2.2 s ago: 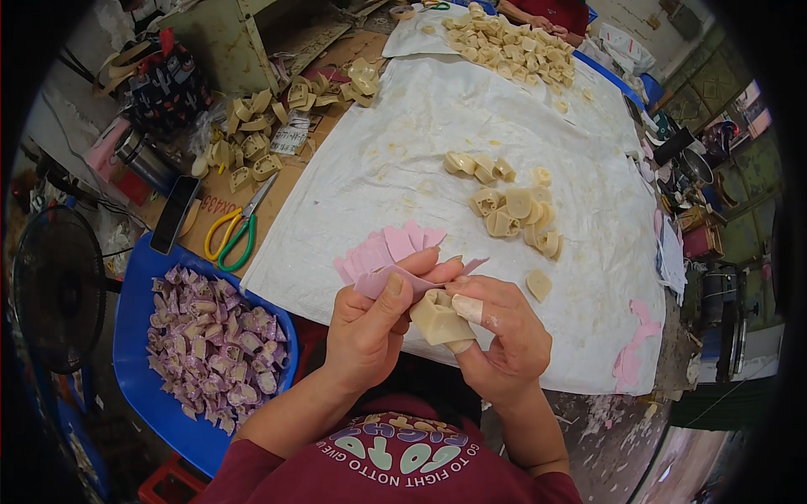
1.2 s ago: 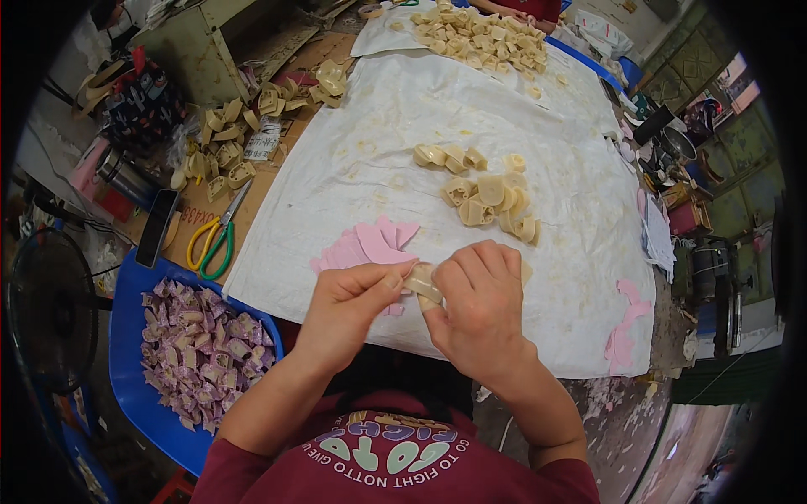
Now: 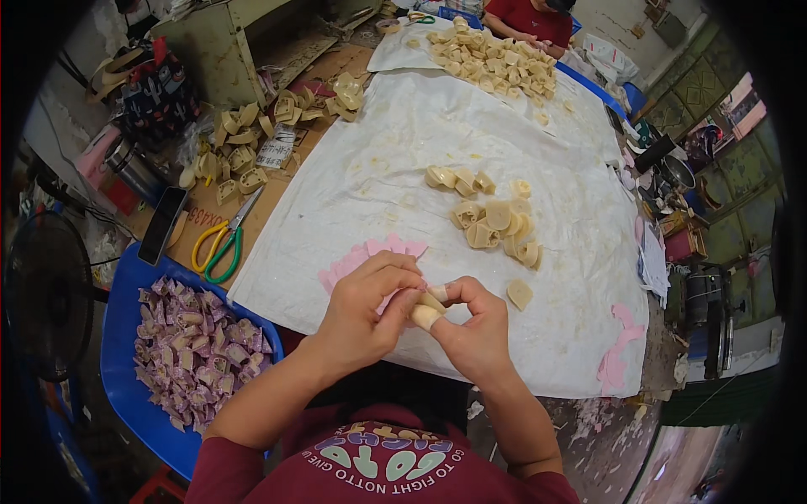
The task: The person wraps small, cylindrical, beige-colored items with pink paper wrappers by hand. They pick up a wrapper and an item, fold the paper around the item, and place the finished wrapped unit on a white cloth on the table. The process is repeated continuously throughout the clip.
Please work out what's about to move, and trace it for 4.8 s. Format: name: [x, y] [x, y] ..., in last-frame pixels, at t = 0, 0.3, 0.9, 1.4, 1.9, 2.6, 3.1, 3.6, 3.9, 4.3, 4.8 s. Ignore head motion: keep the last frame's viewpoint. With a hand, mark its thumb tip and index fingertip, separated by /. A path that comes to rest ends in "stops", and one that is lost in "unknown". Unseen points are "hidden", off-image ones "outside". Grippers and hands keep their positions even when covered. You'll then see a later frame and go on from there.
beige plastic heel block: [429, 304] [432, 311] [423, 331] [430, 299] [425, 299] [421, 302] [413, 299] [412, 306] [422, 302] [429, 303] [423, 322]
pink wrapper strip: [411, 311] [417, 303] [448, 318] [423, 287] [416, 290] [407, 301] [402, 289] [413, 299] [416, 289] [420, 300] [411, 329]
left hand: [414, 294]/[418, 292] [414, 314]/[414, 307] [406, 345]/[413, 336] [417, 310]/[424, 303] [427, 299]/[418, 290] [420, 306]/[412, 281] [407, 285]/[406, 245] [409, 273]/[412, 234] [414, 284]/[411, 240] [426, 328]/[406, 243] [397, 333]/[431, 283]
right hand: [416, 314]/[430, 305] [426, 325]/[441, 307] [471, 333]/[457, 311] [438, 317]/[449, 290] [434, 307]/[431, 292] [436, 307]/[433, 296] [429, 308]/[419, 269] [412, 314]/[409, 272] [414, 322]/[419, 271] [426, 318]/[426, 269] [438, 314]/[430, 302]

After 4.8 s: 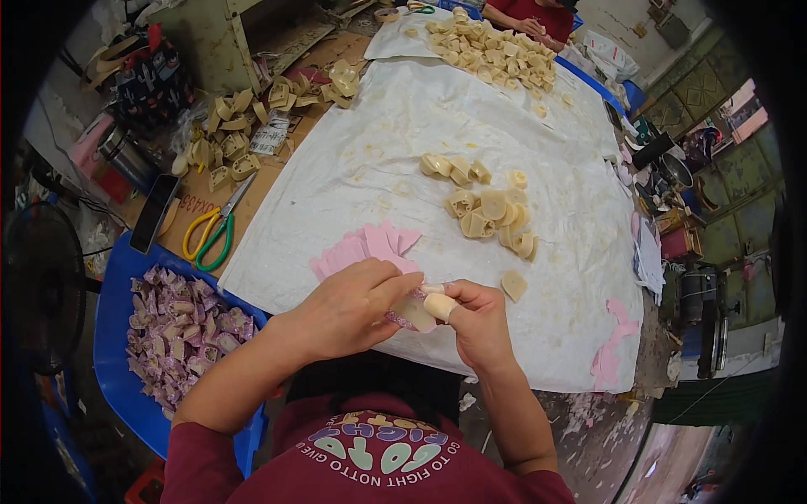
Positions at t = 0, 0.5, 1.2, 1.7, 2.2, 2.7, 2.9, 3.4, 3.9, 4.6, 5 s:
beige plastic heel block: [416, 311] [425, 305] [412, 288] [424, 286] hidden hidden hidden hidden hidden hidden hidden
pink wrapper strip: [403, 318] [424, 296] [413, 273] [423, 275] hidden hidden hidden hidden hidden hidden hidden
beige plastic heel block: [512, 285] [512, 285] [512, 285] [512, 285] [512, 285] [512, 285] [512, 285] [512, 285] [494, 284] [416, 305] [417, 304]
pink wrapper strip: hidden hidden hidden hidden [389, 260] [382, 251] [393, 240] [386, 286] [396, 249] [394, 261] [386, 267]
left hand: [390, 322]/[424, 271] [419, 322]/[415, 285] [429, 301]/[402, 274] [417, 293]/[415, 244] [399, 300]/[410, 299] [233, 298]/[218, 269] [374, 311]/[371, 279] [367, 259]/[388, 266] [363, 238]/[383, 227] [368, 244]/[394, 237] [379, 264]/[413, 252]
right hand: [432, 303]/[423, 290] [449, 297]/[437, 277] [434, 288]/[425, 258] [439, 290]/[415, 295] [394, 309]/[376, 334] [389, 264]/[396, 257] [412, 257]/[411, 248] [415, 304]/[413, 288] [486, 297]/[496, 274] [416, 322]/[430, 288] [427, 314]/[440, 292]

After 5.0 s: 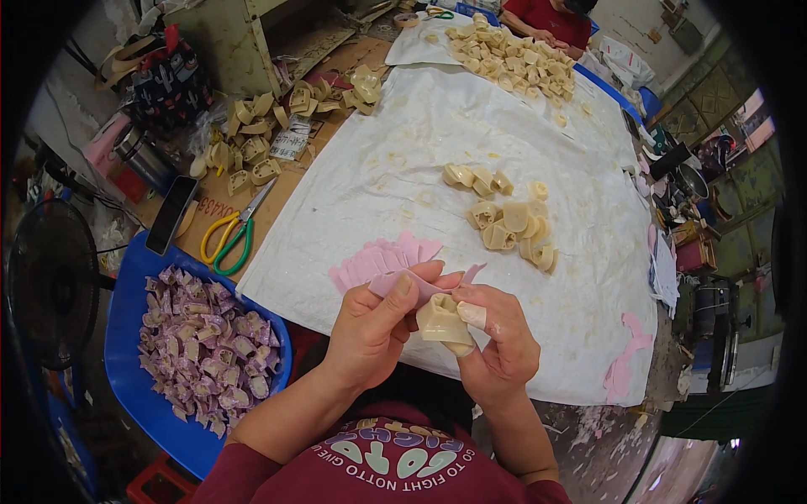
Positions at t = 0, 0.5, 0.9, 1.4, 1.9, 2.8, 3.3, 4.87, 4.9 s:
beige plastic heel block: [443, 320] [442, 307] [440, 309] [446, 318] [459, 300] [430, 321] [441, 318] [457, 293] [456, 287]
pink wrapper strip: [414, 283] [434, 284] [428, 295] [456, 299] [437, 312] [467, 307] [455, 300] [429, 287] [436, 282]
left hand: [405, 278]/[438, 266] [421, 289]/[434, 279] [421, 297]/[432, 298] [435, 312]/[446, 272] [431, 292]/[444, 285] [418, 336]/[419, 325] [422, 326]/[434, 323] [434, 292]/[431, 264] [434, 288]/[431, 259]
right hand: [450, 328]/[465, 308] [458, 319]/[470, 306] [453, 322]/[459, 308] [454, 327]/[458, 309] [448, 311]/[457, 297] [493, 319]/[494, 261] [474, 326]/[459, 308] [462, 300]/[461, 293] [467, 298]/[466, 290]

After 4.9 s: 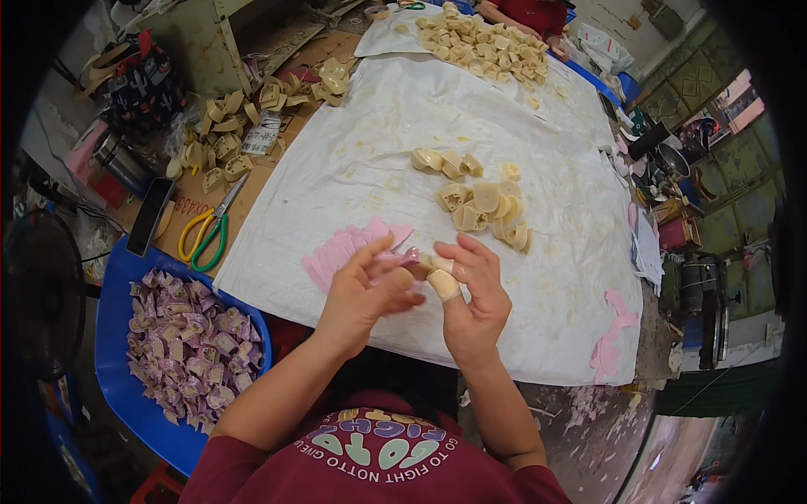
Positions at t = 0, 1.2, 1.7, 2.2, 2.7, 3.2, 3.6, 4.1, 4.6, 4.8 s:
beige plastic heel block: [424, 267] [392, 289] [407, 289] [421, 310] [397, 303] [407, 286] [403, 278] [404, 283] [409, 292] [401, 323]
pink wrapper strip: [401, 262] [401, 279] [394, 283] [417, 302] [395, 289] [402, 273] [403, 263] [401, 277] [408, 283] [414, 290]
left hand: [403, 270]/[400, 242] [392, 264]/[392, 223] [400, 309]/[382, 225] [399, 315]/[442, 283] [381, 315]/[396, 281] [409, 306]/[397, 272] [419, 291]/[390, 270] [404, 290]/[405, 258] [409, 288]/[421, 265] [402, 285]/[427, 270]
right hand: [437, 278]/[435, 270] [390, 310]/[391, 261] [397, 302]/[398, 253] [433, 292]/[418, 280] [412, 301]/[402, 291] [425, 277]/[415, 259] [428, 271]/[410, 254] [428, 301]/[411, 273] [425, 292]/[405, 304] [409, 298]/[391, 318]

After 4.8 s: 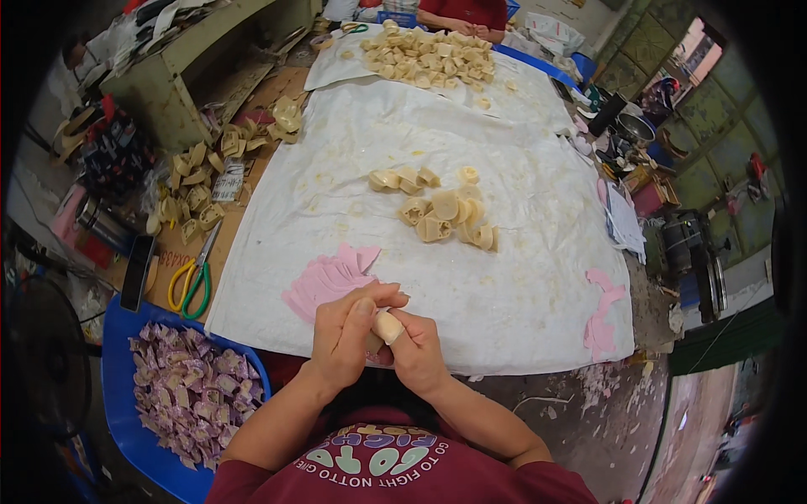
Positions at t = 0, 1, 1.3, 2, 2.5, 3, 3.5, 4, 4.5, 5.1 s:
beige plastic heel block: [376, 338] [422, 341] [440, 338] [370, 330] hidden hidden hidden hidden hidden hidden
pink wrapper strip: [384, 305] [422, 335] [437, 330] [368, 321] hidden hidden hidden hidden hidden hidden
pink wrapper strip: hidden hidden hidden hidden hidden hidden [348, 295] [346, 284] [359, 173] [357, 174]
bunch of beige heel blocks: [403, 180] [403, 180] [403, 180] [403, 180] [403, 180] [403, 180] [403, 180] [403, 180] [406, 176] [441, 228]
left hand: [368, 302]/[392, 284] [409, 328]/[423, 305] [437, 351]/[439, 310] [337, 284]/[383, 297] [178, 384]/[166, 375] [239, 213]/[225, 201] [332, 338]/[328, 320] [343, 307]/[345, 288] [350, 167]/[351, 168] [345, 176]/[345, 172]
right hand: [380, 313]/[367, 334] [427, 357]/[431, 317] [445, 355]/[447, 316] [357, 351]/[359, 304] [389, 308]/[386, 285] [350, 302]/[349, 293] [364, 295]/[363, 285] [381, 299]/[377, 284] [383, 195]/[379, 171] [441, 249]/[435, 222]

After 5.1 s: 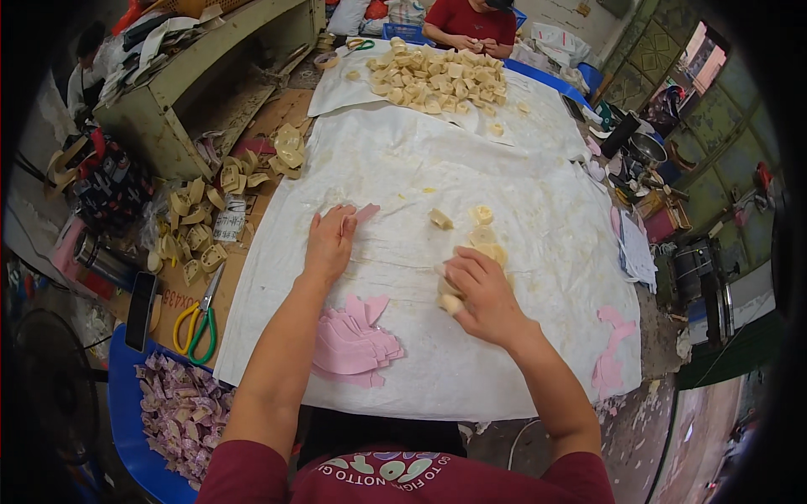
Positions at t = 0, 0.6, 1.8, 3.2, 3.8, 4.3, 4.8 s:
pink wrapper strip: [364, 214] [362, 211] [362, 215] [286, 194] [442, 313] [428, 273] [424, 274]
bunch of beige heel blocks: [454, 285] [435, 298] stops
beige plastic heel block: hidden hidden hidden [462, 303] [458, 321] [443, 318] [433, 327]
left hand: [352, 217]/[352, 210] [348, 219]/[349, 211] [349, 217]/[351, 212] [274, 189]/[292, 184] [439, 318]/[449, 298] [413, 268]/[432, 256] [414, 268]/[425, 252]
right hand: [454, 302]/[448, 275] [445, 236]/[436, 215] [508, 212]/[500, 204] [465, 332]/[477, 288] [467, 329]/[471, 310] [457, 310]/[469, 285] [428, 347]/[435, 315]

